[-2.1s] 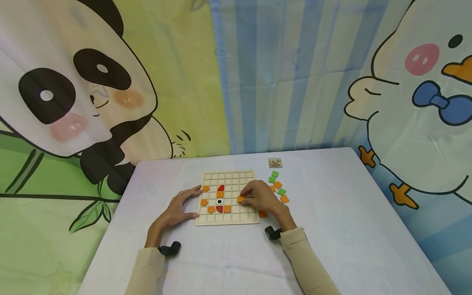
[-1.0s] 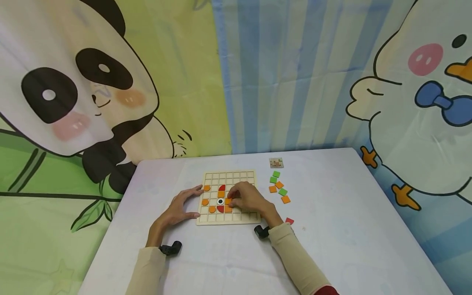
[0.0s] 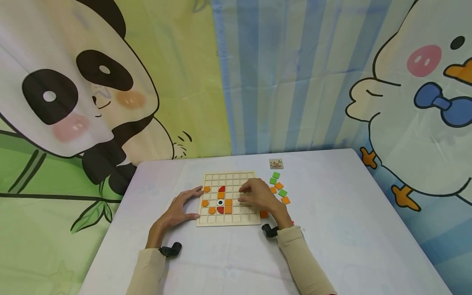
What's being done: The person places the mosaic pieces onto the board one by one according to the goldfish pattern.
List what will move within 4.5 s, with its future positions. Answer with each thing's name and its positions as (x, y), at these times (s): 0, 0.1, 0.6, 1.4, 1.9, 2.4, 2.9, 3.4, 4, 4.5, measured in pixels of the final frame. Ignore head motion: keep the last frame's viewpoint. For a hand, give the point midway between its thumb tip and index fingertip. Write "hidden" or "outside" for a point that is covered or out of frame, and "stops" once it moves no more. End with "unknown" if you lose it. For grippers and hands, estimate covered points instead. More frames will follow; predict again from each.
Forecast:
orange square tile: (285, 200) (285, 200) (285, 200) (285, 201) (283, 200) (266, 193) (248, 194) (236, 194) (232, 195) (230, 195)
right hand: (237, 197) (243, 195) (271, 196) (284, 203) (282, 203) (264, 197) (246, 197) (233, 196) (228, 196) (230, 195)

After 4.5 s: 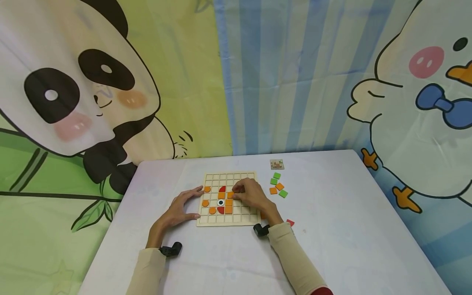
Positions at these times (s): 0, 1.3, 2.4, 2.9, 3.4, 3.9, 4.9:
orange square tile: hidden hidden (266, 191) (254, 198) (244, 207) (239, 209) (236, 211)
right hand: (230, 195) (255, 190) (264, 193) (252, 200) (243, 208) (238, 211) (235, 211)

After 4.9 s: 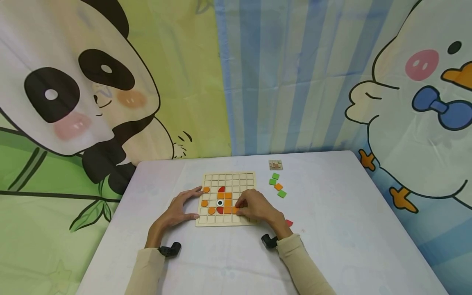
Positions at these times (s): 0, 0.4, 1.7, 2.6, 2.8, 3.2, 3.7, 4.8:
orange square tile: (263, 216) (263, 216) (263, 211) (250, 202) (246, 202) (240, 201) (237, 202) (236, 203)
right hand: (234, 212) (242, 209) (263, 214) (248, 205) (245, 204) (238, 202) stops

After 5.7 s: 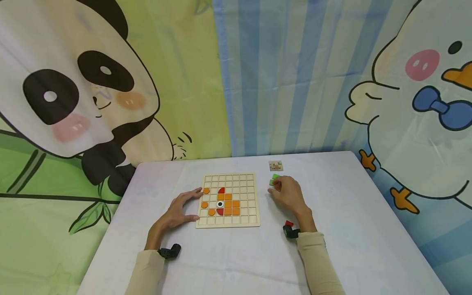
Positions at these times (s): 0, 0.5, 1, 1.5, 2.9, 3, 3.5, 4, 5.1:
orange square tile: (277, 187) (279, 187) (277, 188) (265, 188) (241, 195) (241, 195) (238, 196) stops
right hand: (269, 189) (277, 189) (277, 190) (264, 191) (239, 197) (238, 197) (236, 197) (238, 196) (261, 195)

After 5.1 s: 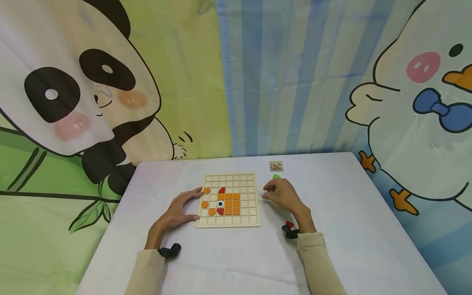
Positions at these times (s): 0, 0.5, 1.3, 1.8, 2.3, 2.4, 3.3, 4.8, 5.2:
red quarter-circle tile: (289, 225) (289, 225) (280, 218) (279, 217) (268, 213) (266, 212) (246, 210) stops
right hand: (262, 195) (286, 220) (279, 219) (277, 220) (266, 215) (264, 214) (244, 212) (249, 206) (267, 198)

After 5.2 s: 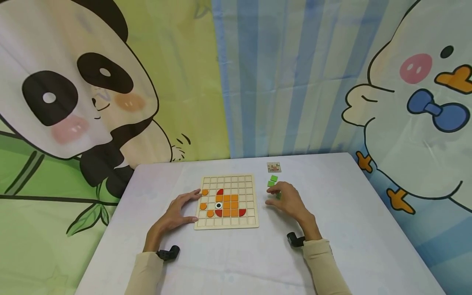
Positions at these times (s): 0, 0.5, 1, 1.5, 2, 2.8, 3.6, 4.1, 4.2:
green square tile: (279, 196) (279, 196) (279, 196) (274, 194) (264, 191) (250, 190) stops
right hand: (265, 199) (281, 198) (280, 198) (274, 196) (263, 193) (249, 191) (255, 186) (268, 188) (268, 189)

